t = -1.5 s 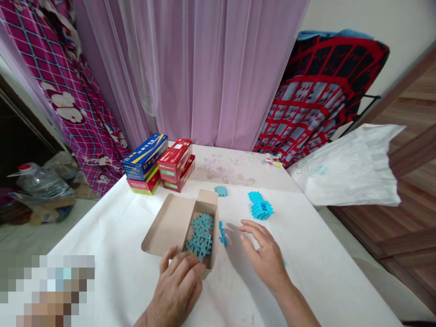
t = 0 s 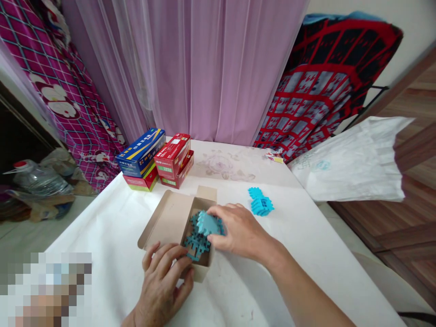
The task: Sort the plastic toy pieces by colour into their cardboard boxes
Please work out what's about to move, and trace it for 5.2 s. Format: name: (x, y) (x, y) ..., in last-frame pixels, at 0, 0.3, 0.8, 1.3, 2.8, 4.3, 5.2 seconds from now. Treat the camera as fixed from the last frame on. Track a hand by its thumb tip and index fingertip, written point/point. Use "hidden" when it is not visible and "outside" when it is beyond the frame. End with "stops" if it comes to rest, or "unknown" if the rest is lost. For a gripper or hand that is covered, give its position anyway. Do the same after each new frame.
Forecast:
teal solid square piece: (208, 224) (199, 251) stops
blue square window piece: (262, 204) (262, 204) (262, 204) (262, 204) (200, 213) stops
blue square frame piece: hidden hidden hidden hidden (260, 204) (207, 225) (200, 229)
right hand: (211, 235)/(206, 219) (217, 227)/(213, 221) (262, 221)/(255, 222) (266, 205)/(277, 195) (217, 219)/(210, 202) (207, 238)/(203, 217) (207, 237)/(200, 240)

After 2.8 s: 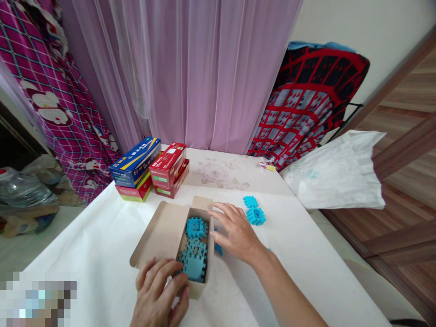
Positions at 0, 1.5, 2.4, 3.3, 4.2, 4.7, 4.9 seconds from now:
blue square frame piece: (255, 215) (204, 238) (196, 243) stops
right hand: (213, 231)/(207, 214) (203, 252)/(199, 230) (204, 251)/(196, 255) (200, 248)/(196, 253) (266, 212)/(270, 209) (256, 219)/(261, 214) (253, 219)/(256, 211)

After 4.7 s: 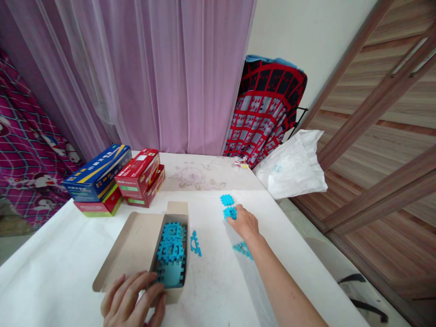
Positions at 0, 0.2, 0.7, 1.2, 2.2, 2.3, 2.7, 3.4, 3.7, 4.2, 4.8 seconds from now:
blue square window piece: (230, 213) (230, 214) (173, 228) (172, 233) stops
blue square window piece: hidden hidden (230, 216) (230, 216) (225, 219) (212, 228) (174, 267) (170, 275) stops
blue solid square pieces: (227, 200) (227, 200) (227, 200) (227, 200) (227, 200) (227, 200) (227, 200) (227, 200) (227, 200) (225, 198) (216, 210)
left hand: (158, 290)/(163, 289) (160, 292)/(164, 290) (160, 293)/(165, 292) (159, 294)/(165, 292) (161, 294)/(164, 292) (160, 295)/(163, 293) (153, 295)/(150, 284) (156, 293)/(156, 280) stops
right hand: (232, 216)/(237, 211) (229, 217)/(232, 208) (178, 241)/(174, 222) (231, 202)/(229, 202) (226, 226)/(225, 215) (215, 239)/(211, 224) (177, 285)/(175, 263) (184, 263)/(180, 269) (185, 259)/(177, 266) (221, 202)/(230, 191) (214, 215)/(213, 201)

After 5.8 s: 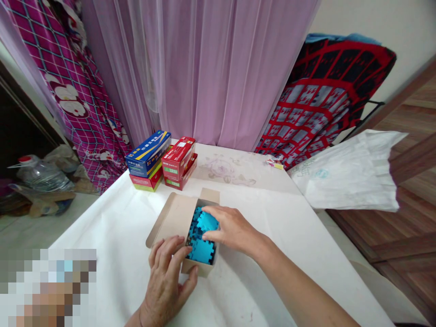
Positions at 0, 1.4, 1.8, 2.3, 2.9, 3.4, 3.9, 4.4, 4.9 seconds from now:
red and white cardboard box: (191, 229) (191, 229) (191, 229) (191, 229) (191, 229) (191, 229) (191, 229) (179, 230) (179, 233)
blue solid square pieces: (207, 223) (197, 218) stops
blue triangle piece: (224, 232) (224, 232) (224, 231) (226, 235) (199, 219) hidden hidden hidden hidden
teal triangle piece: (273, 249) (273, 249) (273, 249) (273, 249) (273, 249) (270, 249) (258, 236) (189, 236) (188, 235)
left hand: (189, 262)/(190, 251) (187, 261)/(191, 251) (188, 261)/(191, 260) (179, 263)/(183, 264) (182, 264)/(187, 266) (183, 265)/(185, 263) (172, 267)/(175, 264) (169, 271)/(174, 268) (171, 270)/(175, 267)
right hand: (202, 237)/(198, 211) (231, 206)/(224, 201) (230, 237)/(228, 232) (232, 245)/(227, 241) (196, 218)/(196, 216) (278, 247)/(280, 241) (264, 244)/(261, 239) (194, 236)/(189, 227) (201, 227)/(194, 231)

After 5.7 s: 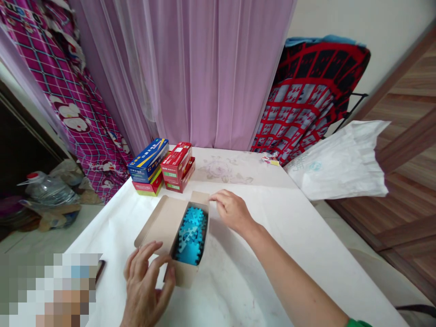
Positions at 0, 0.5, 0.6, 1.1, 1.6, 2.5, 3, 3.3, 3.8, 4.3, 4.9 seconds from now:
red and white cardboard box: (181, 232) (184, 237) (185, 241) (208, 244) (209, 244) (211, 244) (202, 242) (204, 240) (204, 239) (203, 242) (203, 234)
left hand: (165, 267)/(168, 261) (167, 293)/(164, 276) (176, 292)/(171, 275) (183, 261)/(177, 257) (203, 278)/(188, 248) (194, 273)/(182, 249) (161, 270)/(158, 245) (177, 260)/(182, 251) (177, 254)/(180, 252) (167, 249)/(173, 245) (185, 193)/(182, 189)
right hand: (216, 202)/(206, 201) (217, 196)/(207, 209) (225, 205)/(211, 216) (246, 253)/(233, 258) (247, 255)/(233, 258) (245, 254)/(233, 243) (238, 253)/(227, 242) (235, 250)/(225, 243) (232, 248)/(225, 244) (243, 236)/(235, 233) (225, 196)/(225, 201)

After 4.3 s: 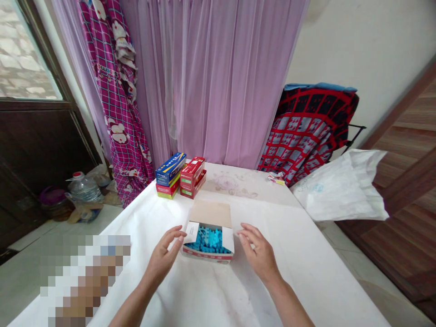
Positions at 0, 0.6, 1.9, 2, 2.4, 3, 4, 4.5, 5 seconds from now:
red and white cardboard box: (209, 236) (209, 232) (210, 236) (210, 236) (210, 238) (210, 237) (206, 192) stops
left hand: (181, 235)/(185, 235) (197, 196)/(195, 193) (184, 238)/(189, 233) (184, 237)/(189, 231) (185, 237)/(189, 235) (190, 247)/(198, 242) (210, 201)/(194, 189) (207, 217)/(203, 206) (197, 251)/(205, 242)
right hand: (242, 233)/(236, 232) (230, 202)/(229, 206) (229, 242)/(222, 226) (229, 241)/(222, 227) (228, 245)/(221, 231) (226, 256)/(219, 238) (252, 242)/(248, 235) (253, 242)/(246, 237) (257, 251)/(249, 245)

